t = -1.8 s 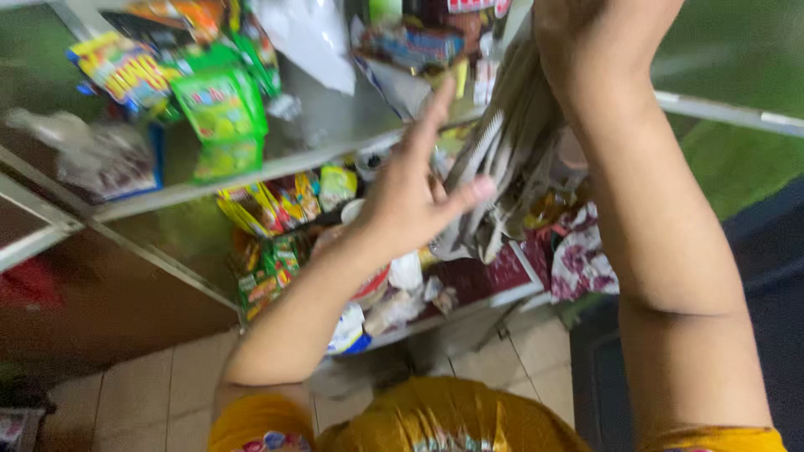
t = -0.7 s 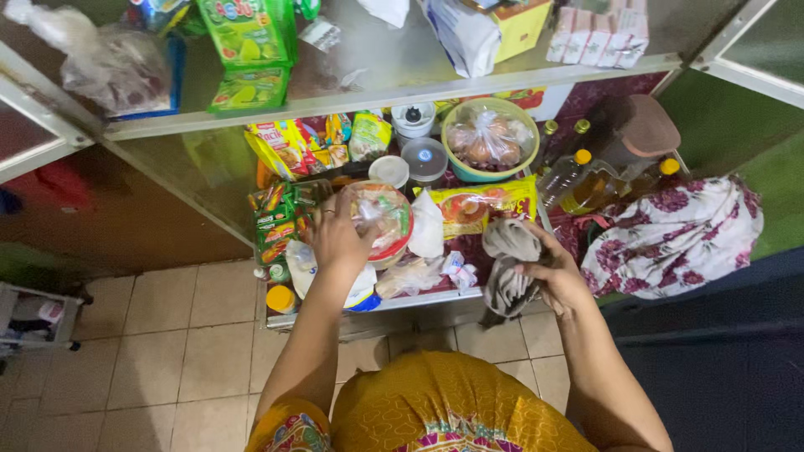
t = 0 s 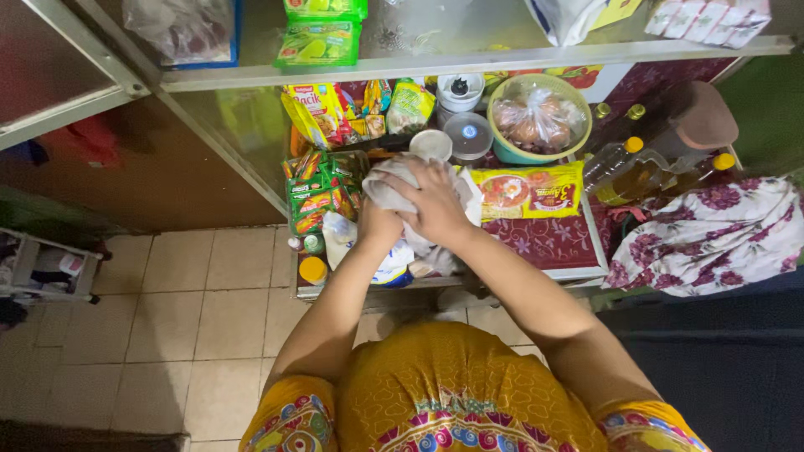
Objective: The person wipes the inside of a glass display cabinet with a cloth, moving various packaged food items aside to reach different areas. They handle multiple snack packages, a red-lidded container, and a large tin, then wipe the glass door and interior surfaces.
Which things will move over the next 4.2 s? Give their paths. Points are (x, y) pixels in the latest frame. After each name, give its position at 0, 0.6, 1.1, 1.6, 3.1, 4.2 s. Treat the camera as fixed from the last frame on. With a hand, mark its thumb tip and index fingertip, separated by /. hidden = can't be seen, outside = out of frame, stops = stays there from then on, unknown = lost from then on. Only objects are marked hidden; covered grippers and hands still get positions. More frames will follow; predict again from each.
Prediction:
grey cloth: (396, 188) (416, 187) (427, 189) (486, 226) (522, 188) (473, 181)
clear bag of colourful crackers: (410, 200) (404, 213) (414, 208) (416, 185) hidden hidden
left hand: (406, 205)/(401, 177) (414, 199)/(399, 167) (413, 190)/(416, 159) (401, 161)/(393, 163) unknown
right hand: (406, 208)/(396, 174) (426, 219)/(419, 189) (438, 225)/(435, 192) (494, 215)/(504, 189) (508, 151)/(552, 35) (479, 147)/(495, 106)

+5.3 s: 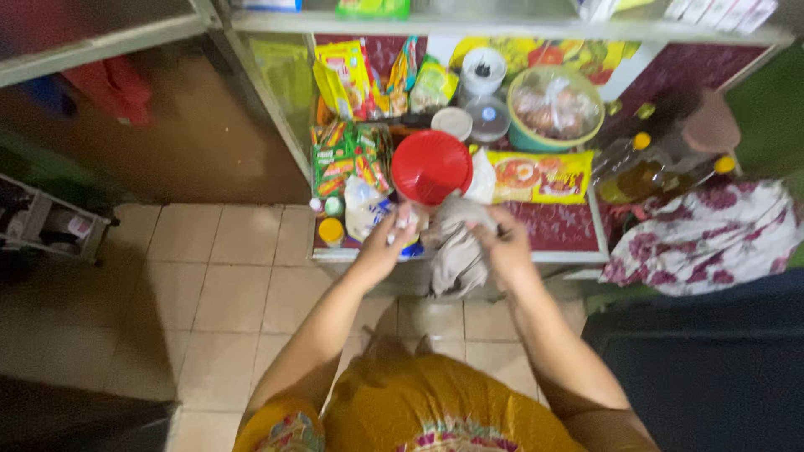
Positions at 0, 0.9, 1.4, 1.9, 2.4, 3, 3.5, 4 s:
grey cloth: (459, 245) (456, 272) (468, 283) (411, 235) (463, 252) (480, 276) (475, 351) (496, 349)
white and blue Segitiga Biru flour bag: (374, 216) (406, 229) (419, 248) (385, 234) (412, 257) (407, 264) (418, 274) (592, 302)
left hand: (410, 225)/(405, 203) (381, 202)/(369, 177) (401, 218)/(401, 203) (397, 228)/(386, 217) (395, 224)/(390, 217) (381, 231)/(388, 231) (401, 214)/(413, 216) (565, 210)/(590, 164)
right hand: (468, 223)/(470, 208) (464, 259)/(472, 241) (478, 274)/(486, 263) (412, 270)/(415, 236) (451, 276)/(466, 244) (490, 285)/(495, 266) (442, 312)/(487, 248) (536, 299)/(606, 265)

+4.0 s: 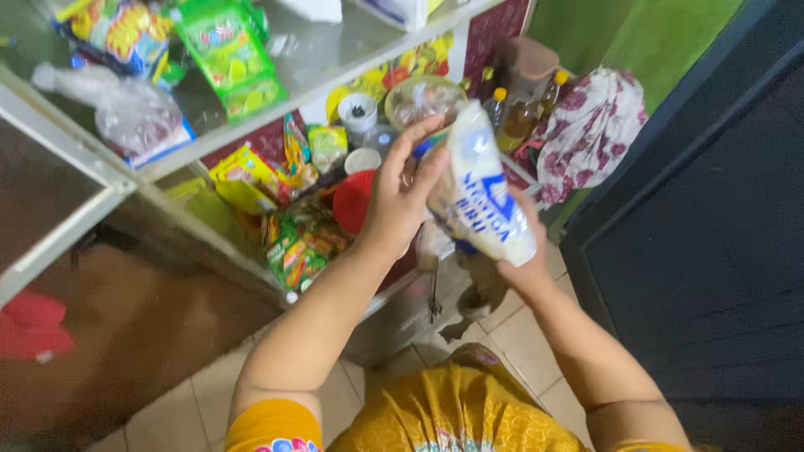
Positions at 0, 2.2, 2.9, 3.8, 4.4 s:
grey cloth: (480, 291) outside (489, 206) (482, 169) (484, 164)
left hand: (445, 162)/(440, 128) outside (484, 209)/(489, 205) (457, 233)/(450, 216) (451, 235)/(436, 218)
right hand: (479, 238)/(502, 185) outside (497, 191)/(501, 169) (482, 164)/(474, 139) (486, 164)/(497, 150)

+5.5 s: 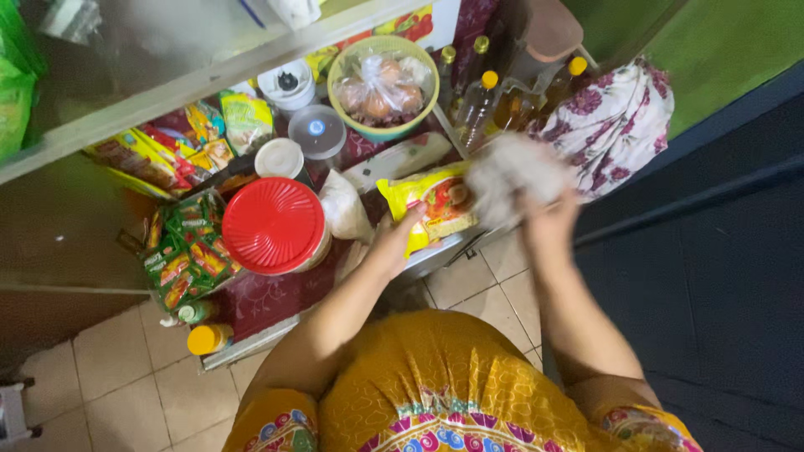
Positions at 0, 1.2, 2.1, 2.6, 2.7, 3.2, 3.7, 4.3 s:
grey cloth: (513, 178) (448, 165) (538, 89) (519, 170) (503, 169) (450, 156) (444, 171) (478, 226)
yellow noodle packet: (433, 205) (413, 201) (423, 197) (420, 202) stops
white and red dotted packet: (400, 159) (395, 159) (470, 106) (444, 180) (414, 199) (402, 198) (397, 207) (412, 155)
left hand: (419, 212)/(422, 203) (382, 212)/(349, 197) (402, 229)/(380, 188) (404, 201)/(403, 186) (398, 205)/(395, 194) (380, 214)/(371, 207) (383, 215)/(377, 204) (379, 147)/(394, 133)
right hand: (520, 181)/(539, 150) (457, 159)/(443, 147) (516, 124)/(521, 108) (522, 158)/(517, 142) (501, 164)/(506, 144) (454, 162)/(452, 151) (457, 189)/(448, 169) (474, 181)/(492, 140)

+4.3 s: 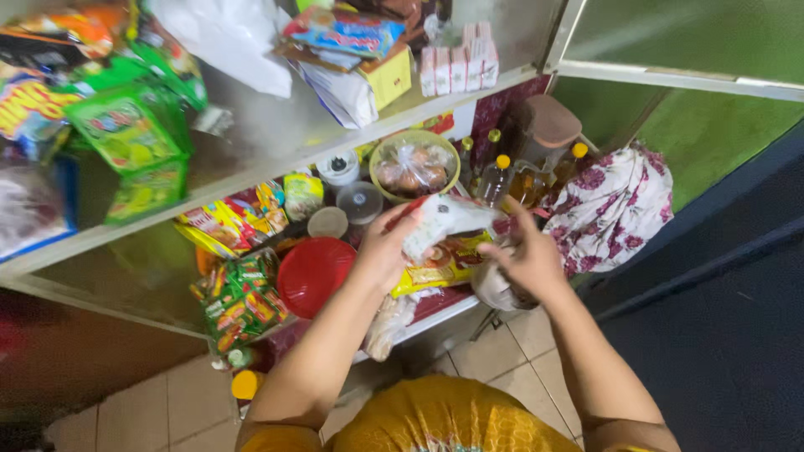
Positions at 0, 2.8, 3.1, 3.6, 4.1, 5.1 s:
grey cloth: (500, 282) outside (382, 223) (352, 292) (321, 285) (222, 251)
yellow noodle packet: (440, 266) (440, 266) (440, 266) (435, 264) (445, 248) hidden
left hand: (417, 214)/(428, 204) outside (399, 233)/(378, 158) (335, 294)/(338, 271) (307, 296)/(311, 272) (186, 262)/(214, 235)
right hand: (495, 243)/(509, 210) outside (391, 153)/(380, 107) (448, 292)/(435, 242) (459, 263)/(449, 237) unknown

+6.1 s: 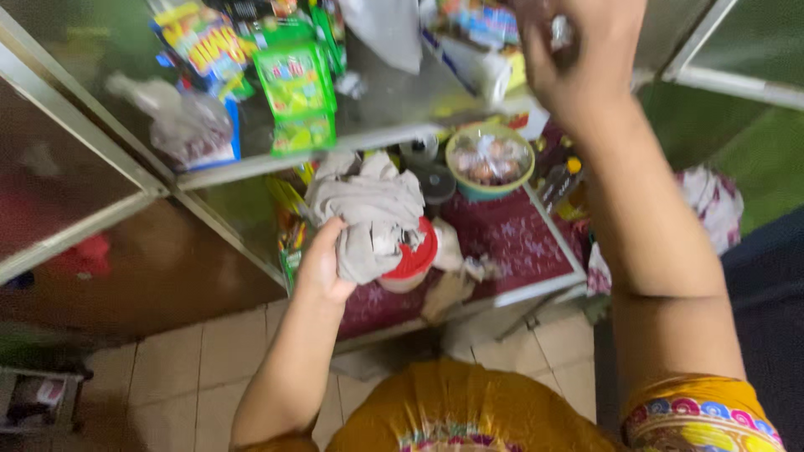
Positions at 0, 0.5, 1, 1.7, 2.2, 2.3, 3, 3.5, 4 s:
grey cloth: (364, 213) (368, 256) (374, 290) (484, 288) (475, 296) (453, 299) (513, 244) stops
small clear bag of pale wafers: (446, 293) (446, 293) (468, 286) (442, 292) (443, 291) (440, 289) (414, 277) (434, 276) (430, 295)
left hand: (344, 214)/(361, 196) (346, 263)/(359, 246) (355, 299)/(362, 282) (435, 306)/(428, 284) (449, 313)/(438, 301) (448, 314)/(442, 300) (428, 314)/(419, 284) (414, 277)/(425, 272) (424, 297)/(416, 282)
right hand: (532, 68)/(530, 41) (512, 255)/(506, 242) (488, 307)/(474, 285) (494, 291)/(495, 274) (478, 311)/(484, 284) (457, 313)/(464, 289) (470, 261)/(474, 231) (465, 288)/(466, 265) (439, 294)/(429, 278)

